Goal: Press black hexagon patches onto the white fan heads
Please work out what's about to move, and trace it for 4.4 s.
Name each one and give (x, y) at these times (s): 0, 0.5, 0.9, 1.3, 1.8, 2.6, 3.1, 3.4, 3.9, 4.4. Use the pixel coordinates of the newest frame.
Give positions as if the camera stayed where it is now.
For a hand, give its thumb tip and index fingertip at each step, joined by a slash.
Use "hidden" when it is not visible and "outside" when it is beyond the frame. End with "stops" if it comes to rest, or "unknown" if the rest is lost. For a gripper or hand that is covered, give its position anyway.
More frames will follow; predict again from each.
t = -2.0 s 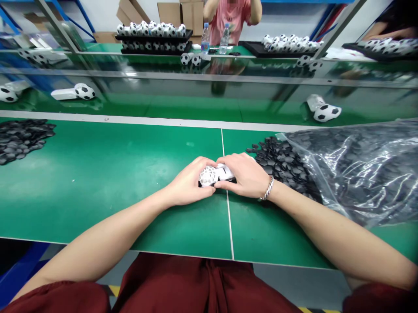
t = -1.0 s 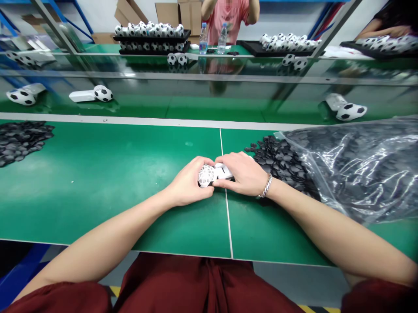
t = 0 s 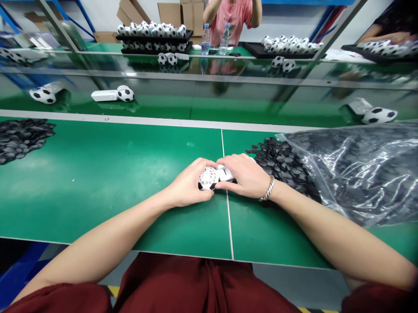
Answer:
left hand: (211, 190)/(218, 168) (211, 194)/(218, 168) (213, 197)/(218, 167) (212, 193)/(219, 167) (212, 192)/(218, 167) (210, 189)/(206, 175) (217, 191)/(208, 176) (216, 192)/(208, 176) (211, 190)/(207, 175) (211, 189)/(212, 169)

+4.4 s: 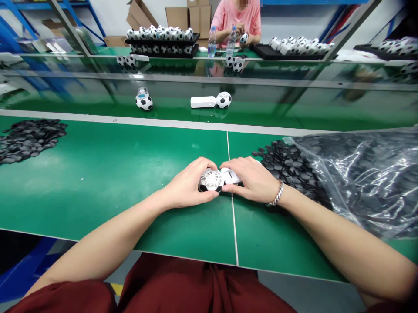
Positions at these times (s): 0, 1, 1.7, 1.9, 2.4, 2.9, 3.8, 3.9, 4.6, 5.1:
left hand: (216, 193)/(218, 173) (216, 194)/(212, 179) (217, 195)/(208, 176) (217, 195)/(212, 177) (217, 195)/(212, 180) (218, 195)/(212, 180) (217, 196)/(210, 176) (217, 196)/(211, 175) (218, 197)/(213, 176) (219, 201)/(217, 178)

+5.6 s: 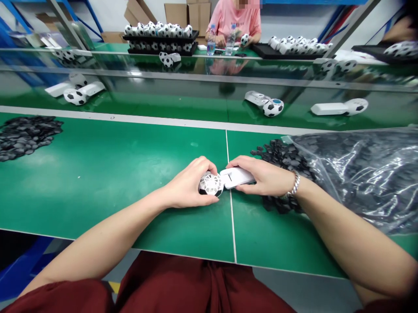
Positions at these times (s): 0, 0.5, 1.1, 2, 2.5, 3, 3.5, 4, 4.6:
white soccer-ball handheld fan: (225, 181) (218, 166) (219, 158) (213, 165) (213, 164) (216, 165) (215, 164) (211, 149) (216, 98)
left hand: (216, 200)/(216, 177) (210, 160)/(206, 160) (213, 178)/(212, 154) (214, 179)/(213, 158) (214, 179)/(213, 160) (215, 176)/(211, 160) (206, 160)/(204, 154) (218, 147)/(216, 148) (219, 95)/(215, 95)
right hand: (238, 188)/(227, 173) (231, 178)/(227, 156) (236, 161)/(227, 166) (231, 174)/(225, 165) (231, 172)/(224, 165) (230, 174)/(222, 163) (226, 196)/(221, 156) (240, 188)/(230, 159) (271, 161)/(267, 150)

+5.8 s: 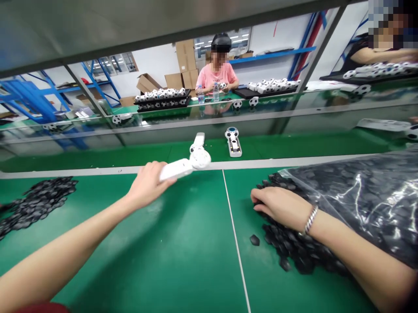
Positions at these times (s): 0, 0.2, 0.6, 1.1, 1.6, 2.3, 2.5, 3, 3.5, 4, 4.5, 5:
white soccer-ball handheld fan: (185, 166) (201, 205) (205, 214) (204, 209) (207, 227) (196, 238) (196, 239) (199, 238) (202, 236) (204, 237) (194, 223) (195, 224)
black hexagon patch: hidden hidden hidden hidden (238, 220) (222, 233) (223, 229) (222, 228) (223, 227) (225, 230) (208, 226) (209, 227)
left hand: (173, 178)/(168, 168) (185, 214)/(183, 198) (181, 219)/(189, 202) (201, 217)/(202, 192) (209, 232)/(210, 200) (223, 238)/(217, 203) (228, 234)/(218, 203) (225, 233)/(218, 203) (226, 230)/(216, 206) (218, 232)/(218, 205) (197, 220)/(216, 201) (198, 220)/(218, 202)
right hand: (258, 204)/(258, 206) (252, 210)/(254, 213) (249, 217)/(251, 220) (248, 214)/(250, 217) (240, 221)/(239, 220) (227, 235)/(223, 232) (226, 234)/(226, 228) (226, 229)/(220, 205) (227, 227)/(222, 206) (238, 212)/(235, 206) (251, 212)/(252, 212) (251, 207)/(245, 208)

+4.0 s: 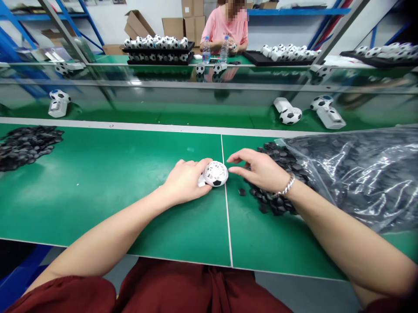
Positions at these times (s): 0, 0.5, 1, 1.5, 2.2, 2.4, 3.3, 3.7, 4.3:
white soccer-ball handheld fan: (201, 177) (192, 168) (193, 169) (193, 168) (196, 168) (196, 168) (198, 167) (199, 168) (202, 166)
black hexagon patch: (217, 183) (202, 179) (203, 180) (202, 180) (200, 181) (201, 182) (202, 182) (201, 182) hidden
black hexagon patch: hidden hidden hidden (229, 171) (217, 184) (216, 184) (213, 185) (213, 186) (210, 188)
left hand: (210, 184)/(213, 163) (192, 173)/(212, 159) (193, 174)/(213, 160) (215, 194)/(214, 159) (217, 194)/(215, 167) (221, 195)/(216, 167) (220, 191)/(215, 167) (218, 193)/(215, 167) (222, 200)/(219, 168)
right hand: (231, 168)/(229, 164) (241, 172)/(242, 172) (242, 167)/(236, 169) (230, 173)/(227, 170) (224, 184)/(218, 187) (221, 187)/(212, 190) (215, 187)/(212, 166) (219, 181)/(217, 166) (250, 166)/(249, 166)

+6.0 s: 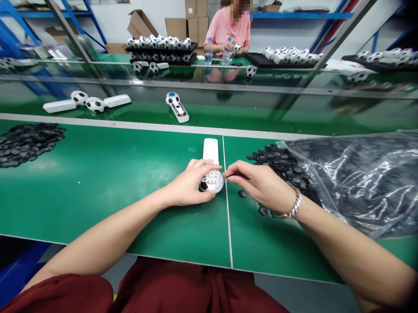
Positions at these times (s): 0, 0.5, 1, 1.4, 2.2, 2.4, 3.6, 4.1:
white soccer-ball handheld fan: (211, 167) (212, 165) (211, 165) (211, 164) (214, 165) (215, 166) (225, 169) (224, 169)
black hexagon patch: (225, 177) (218, 187) (217, 188) (217, 186) (217, 187) (207, 185) stops
left hand: (212, 194)/(223, 169) (222, 196)/(222, 170) (219, 193)/(221, 170) (220, 192)/(220, 171) (218, 193)/(222, 173) (225, 197)/(222, 174) (214, 195)/(223, 172) (214, 195)/(223, 172)
right hand: (231, 177)/(227, 178) (222, 188)/(223, 189) (221, 187)/(223, 188) (220, 186)/(223, 185) (222, 188)/(229, 184) (244, 184)/(246, 181) (244, 177)/(237, 180) (243, 176)/(233, 176)

